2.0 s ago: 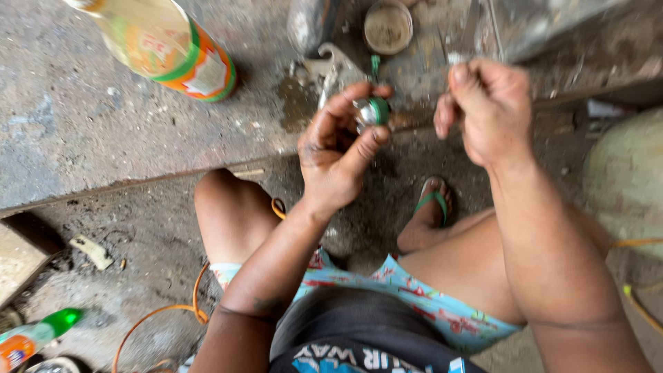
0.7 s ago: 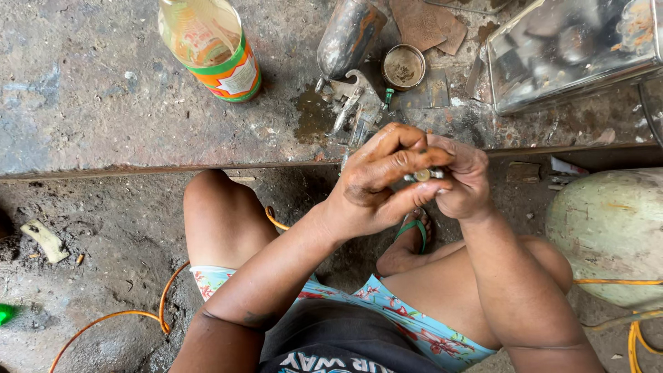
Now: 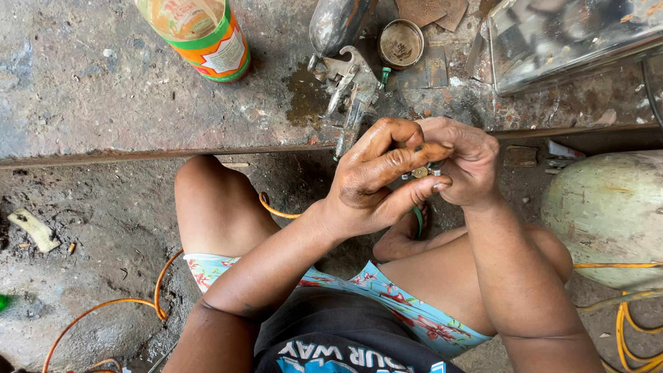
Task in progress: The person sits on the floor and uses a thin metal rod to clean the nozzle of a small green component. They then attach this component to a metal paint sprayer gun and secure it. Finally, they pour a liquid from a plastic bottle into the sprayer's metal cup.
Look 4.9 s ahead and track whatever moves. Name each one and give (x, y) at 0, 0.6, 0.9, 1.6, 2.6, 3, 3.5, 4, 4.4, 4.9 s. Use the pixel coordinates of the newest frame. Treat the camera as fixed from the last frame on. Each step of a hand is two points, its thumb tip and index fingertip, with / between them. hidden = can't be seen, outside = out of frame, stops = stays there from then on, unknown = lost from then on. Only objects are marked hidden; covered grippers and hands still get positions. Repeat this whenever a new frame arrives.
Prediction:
green and silver spray nozzle cap: (423, 171) (424, 176) (423, 177) (363, 136) (378, 150) (379, 157) (371, 147) (361, 126) (368, 134) (365, 135)
thin metal rod: hidden hidden hidden (508, 167) (453, 185) (517, 157) (508, 158) (447, 181) (422, 188) (431, 189)
left hand: (443, 192)/(444, 149) (442, 195)/(446, 152) (440, 193)/(444, 156) (398, 144)/(360, 105) (404, 156)/(399, 133) (400, 164)/(397, 140) (399, 161)/(400, 131) (336, 113)/(383, 118) (348, 119)/(411, 118) (343, 111)/(406, 115)
right hand: (429, 180)/(416, 145) (424, 171)/(416, 146) (431, 184)/(414, 148) (501, 175)/(493, 154) (423, 177)/(418, 162) (481, 132)/(483, 125) (481, 145)/(479, 127) (435, 173)/(446, 158) (406, 174)/(420, 172) (416, 171)/(428, 171)

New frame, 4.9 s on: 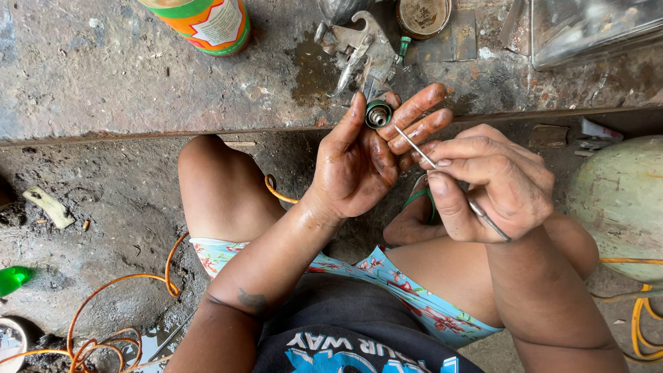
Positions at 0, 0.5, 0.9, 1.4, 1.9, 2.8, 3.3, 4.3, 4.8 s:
green and silver spray nozzle cap: (378, 115) (388, 119) (375, 99) (385, 109) (382, 113) (383, 128) (375, 126) (376, 123) (361, 112)
thin metal rod: (453, 183) (445, 178) (440, 155) (452, 142) (468, 154) (468, 169) (458, 176) (438, 167) (492, 162)
left hand: (354, 86)/(427, 93) (365, 104)/(401, 113) (357, 94)/(388, 93) (364, 100)/(392, 105) (364, 107)/(389, 106) (359, 110)/(396, 123) (360, 100)/(388, 115) (356, 99)/(395, 110) (334, 86)/(378, 98)
right hand: (436, 162)/(450, 162) (429, 155)/(447, 167) (434, 130)/(431, 144) (448, 121)/(439, 141) (471, 132)/(460, 154) (469, 141)/(447, 147) (458, 157)/(448, 154) (428, 140)/(435, 149) (472, 139)/(473, 120)

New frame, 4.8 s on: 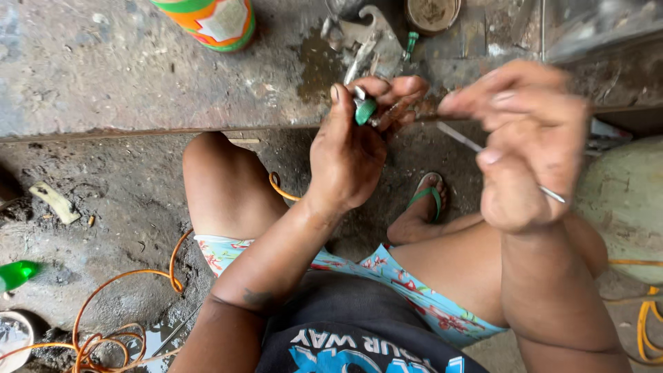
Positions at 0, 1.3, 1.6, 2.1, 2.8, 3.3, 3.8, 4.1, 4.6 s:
green and silver spray nozzle cap: (365, 110) (396, 126) (401, 126) (399, 135) (375, 119) (363, 129) (370, 124) (374, 123) (400, 127)
thin metal rod: (500, 163) hidden hidden (445, 134) (503, 138) (477, 157) (504, 170) (501, 163) (506, 160)
left hand: (337, 84)/(382, 95) (386, 109)/(390, 144) (408, 145)/(404, 99) (407, 162)/(394, 110) (359, 109)/(384, 120) (357, 139)/(376, 118) (366, 142)/(384, 120) (368, 142)/(386, 121) (407, 151)/(415, 106)
right hand: (479, 140)/(480, 119) (416, 110)/(415, 135) (417, 108)/(403, 137) (417, 111)/(407, 144) (543, 114)/(478, 130) (540, 158)/(463, 146) (562, 176)/(568, 80) (531, 159)/(570, 86) (542, 145)/(534, 76)

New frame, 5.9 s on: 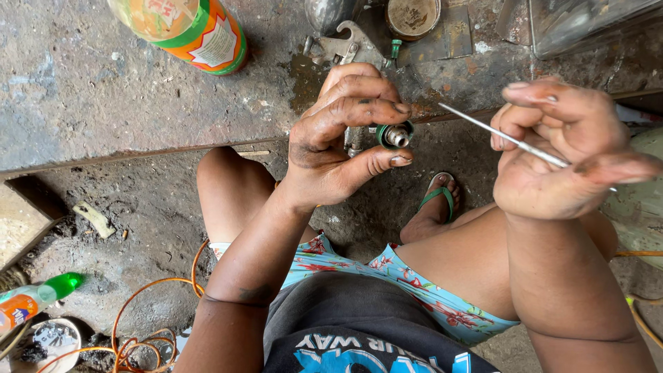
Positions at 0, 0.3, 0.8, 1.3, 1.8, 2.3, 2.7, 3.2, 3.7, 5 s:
green and silver spray nozzle cap: (394, 135) (394, 133) (394, 132) (400, 153) (431, 156) (410, 142) (399, 136) (363, 113) (374, 123) (369, 127)
thin metal rod: (526, 147) (510, 177) (501, 179) (481, 142) (481, 128) (481, 115) (481, 105) (525, 67) (456, 141) (466, 133)
left hand: (409, 167)/(396, 122) (409, 165)/(399, 120) (407, 154)/(398, 118) (424, 178)/(409, 140) (451, 187)/(443, 126) (440, 175)/(417, 120) (434, 163)/(408, 110) (395, 126)/(367, 86) (388, 136)/(373, 98) (382, 132)/(370, 105)
right hand: (652, 180)/(535, 106) (645, 252)/(537, 138) (564, 201)/(515, 139) (584, 79)/(483, 99) (483, 64)/(474, 99) (501, 90)/(465, 106) (483, 113)/(471, 114) (533, 81)/(527, 76) (424, 140)/(437, 124) (432, 131)/(443, 123)

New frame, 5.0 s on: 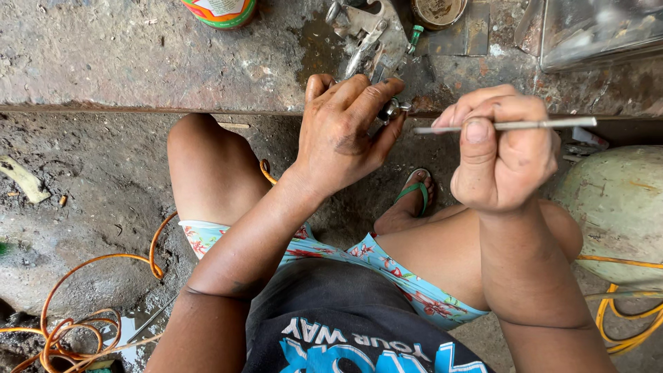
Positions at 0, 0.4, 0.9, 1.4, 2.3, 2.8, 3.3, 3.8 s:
green and silver spray nozzle cap: (391, 109) (394, 114) (329, 80) (289, 72) (241, 60) (270, 98) (277, 88) (355, 111)
thin metal rod: (504, 126) (489, 137) (519, 125) (527, 114) (506, 121) (486, 135) (492, 137) (457, 186)
left hand: (401, 117)/(398, 85) (404, 126)/(404, 88) (361, 81)/(344, 48) (295, 92)/(281, 60) (254, 85)/(233, 68) (280, 100)/(271, 80) (278, 93)/(270, 82) (324, 100)/(363, 89)
right hand: (473, 120)/(479, 114) (456, 135)/(470, 118) (487, 114)/(497, 103) (488, 113)/(504, 105) (466, 115)/(481, 110) (457, 121)/(473, 120) (470, 121)/(478, 114) (431, 175)/(447, 162)

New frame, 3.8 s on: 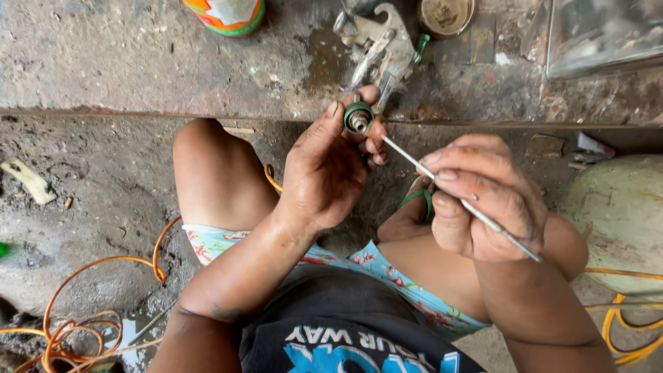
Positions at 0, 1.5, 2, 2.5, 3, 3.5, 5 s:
green and silver spray nozzle cap: (358, 118) (338, 110) (351, 118) (358, 132) (357, 136) (345, 140) (367, 135)
thin metal rod: (461, 199) (419, 179) (435, 147) (410, 128) (427, 101) hidden (448, 190)
left hand: (327, 108)/(367, 96) (313, 97)/(352, 91) (319, 109)/(361, 110) (324, 116)/(362, 141) (331, 117)/(357, 139) (320, 121)/(344, 136) (341, 120)/(374, 122)
right hand: (435, 187)/(451, 174) (399, 174)/(414, 165) (413, 129)/(416, 109) (383, 129)/(382, 111) (401, 108)/(390, 113) (430, 130)/(421, 102) (429, 186)/(444, 179)

